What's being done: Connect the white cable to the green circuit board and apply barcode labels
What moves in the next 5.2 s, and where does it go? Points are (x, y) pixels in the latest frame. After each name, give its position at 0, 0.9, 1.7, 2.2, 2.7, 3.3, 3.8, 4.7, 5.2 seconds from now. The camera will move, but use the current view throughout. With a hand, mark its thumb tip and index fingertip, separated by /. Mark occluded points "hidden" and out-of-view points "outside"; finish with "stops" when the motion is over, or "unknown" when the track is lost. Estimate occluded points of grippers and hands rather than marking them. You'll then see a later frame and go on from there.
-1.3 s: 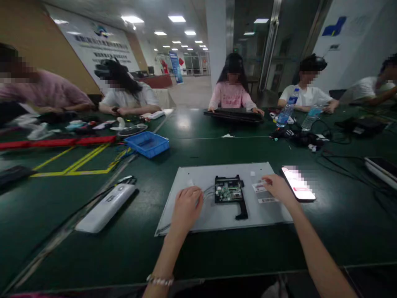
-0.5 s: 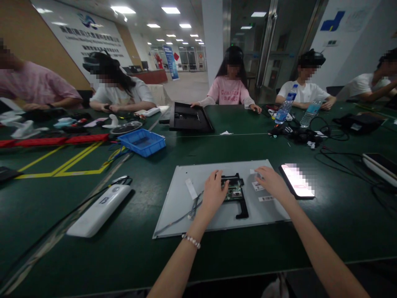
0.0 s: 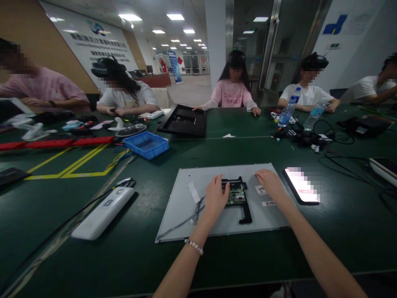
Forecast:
right hand: (259, 176)/(255, 175) (255, 175)/(250, 175) (255, 177)/(252, 177) (264, 178)/(259, 176) (272, 183)/(269, 183) (272, 186)/(268, 186) (263, 181)/(260, 176) (259, 179)/(254, 179) (259, 180)/(254, 179)

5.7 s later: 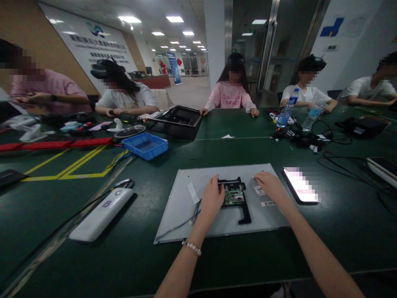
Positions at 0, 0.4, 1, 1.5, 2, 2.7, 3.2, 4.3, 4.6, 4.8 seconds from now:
small white tape square: (254, 178) (252, 175) (250, 170) (220, 178) (219, 178) (219, 178) (222, 179) stops
left hand: (221, 186)/(220, 175) (221, 185)/(220, 175) (221, 185)/(219, 175) (220, 187)/(218, 177) (220, 187)/(218, 178) (220, 187)/(218, 177) (220, 187)/(218, 177) (228, 188)/(233, 180) (236, 196)/(245, 190) (241, 201)/(249, 195)
right hand: (258, 179)/(254, 179) (261, 176)/(256, 174) (254, 173)/(249, 170) (226, 180)/(225, 182) (227, 181)/(225, 184) (227, 182)/(224, 183) (235, 179)/(228, 175) (254, 189)/(252, 188) (251, 193)/(250, 192) (250, 194)/(249, 194)

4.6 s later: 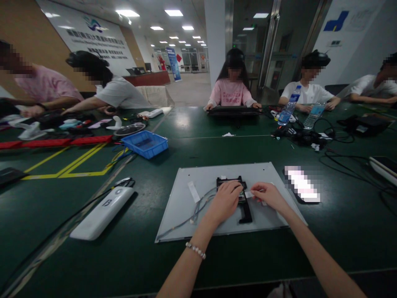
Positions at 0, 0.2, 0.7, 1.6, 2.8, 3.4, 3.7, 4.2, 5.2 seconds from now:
long white tape strip: (194, 191) (194, 191) (194, 191) (194, 191) (194, 199) (192, 203) (193, 201) (199, 205) (201, 211)
left hand: (237, 195)/(246, 189) (242, 201)/(250, 195) (243, 204)/(249, 198) (219, 183)/(223, 177) (189, 192)/(190, 192) (190, 202)/(191, 192) (185, 196)/(180, 185) (189, 197)/(191, 196) (199, 213)/(202, 212)
right hand: (252, 192)/(251, 191) (251, 193)/(250, 193) (251, 194)/(250, 195) (253, 192)/(251, 193) (248, 190)/(241, 188) (211, 233)/(204, 219) (214, 225)/(206, 217) (216, 221)/(207, 205) (206, 258)/(203, 222)

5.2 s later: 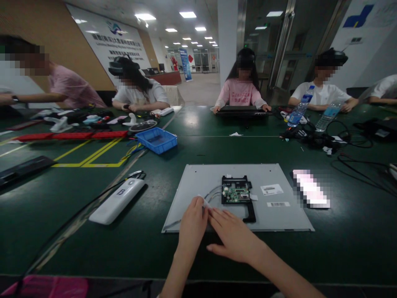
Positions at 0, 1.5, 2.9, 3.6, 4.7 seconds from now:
long white tape strip: (205, 205) (194, 189) stops
left hand: (204, 208)/(206, 207) (197, 199)/(202, 197) (200, 202)/(205, 200) (196, 201)/(201, 198) (227, 182)/(227, 173)
right hand: (208, 250)/(207, 216) (275, 192)/(266, 187) (266, 184)/(260, 180) (273, 190)/(269, 181) (265, 180)/(261, 179)

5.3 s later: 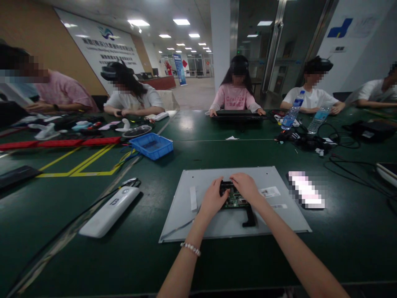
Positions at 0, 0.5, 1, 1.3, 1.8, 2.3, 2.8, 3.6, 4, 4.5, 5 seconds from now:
small white tape square: (226, 183) (226, 183) (226, 183) (226, 183) (226, 183) (226, 183) (226, 183) (261, 181) (244, 180) (225, 179) (225, 179)
right hand: (233, 180)/(230, 180) (231, 182)/(227, 183) (233, 179)/(229, 179) (260, 177)/(255, 178) (269, 190)/(266, 181) (270, 192)/(266, 184) (271, 191)/(268, 187) (265, 182)/(262, 183) (246, 178)/(242, 179) (232, 182)/(230, 184) (232, 182)/(230, 184)

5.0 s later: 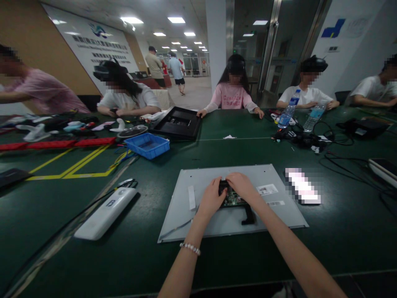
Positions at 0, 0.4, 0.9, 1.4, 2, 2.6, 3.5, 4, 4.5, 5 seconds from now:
small white tape square: (223, 178) (224, 178) (223, 178) (224, 178) hidden hidden hidden hidden (233, 177) (234, 178)
left hand: (225, 189)/(223, 178) (224, 188)/(223, 178) (224, 189)/(223, 178) (224, 189)/(223, 178) (225, 188)/(223, 177) (241, 184)/(244, 176) (239, 174)/(239, 176) (234, 180)/(235, 183) (233, 178)/(233, 179) (234, 186)/(237, 182)
right hand: (230, 181)/(228, 183) (230, 181)/(228, 183) (231, 181)/(227, 182) (231, 179)/(227, 180) (271, 179)/(264, 175) (265, 180)/(261, 179) (273, 183)/(270, 184) (272, 184)/(269, 184) (272, 187)/(270, 182) (272, 188)/(269, 187)

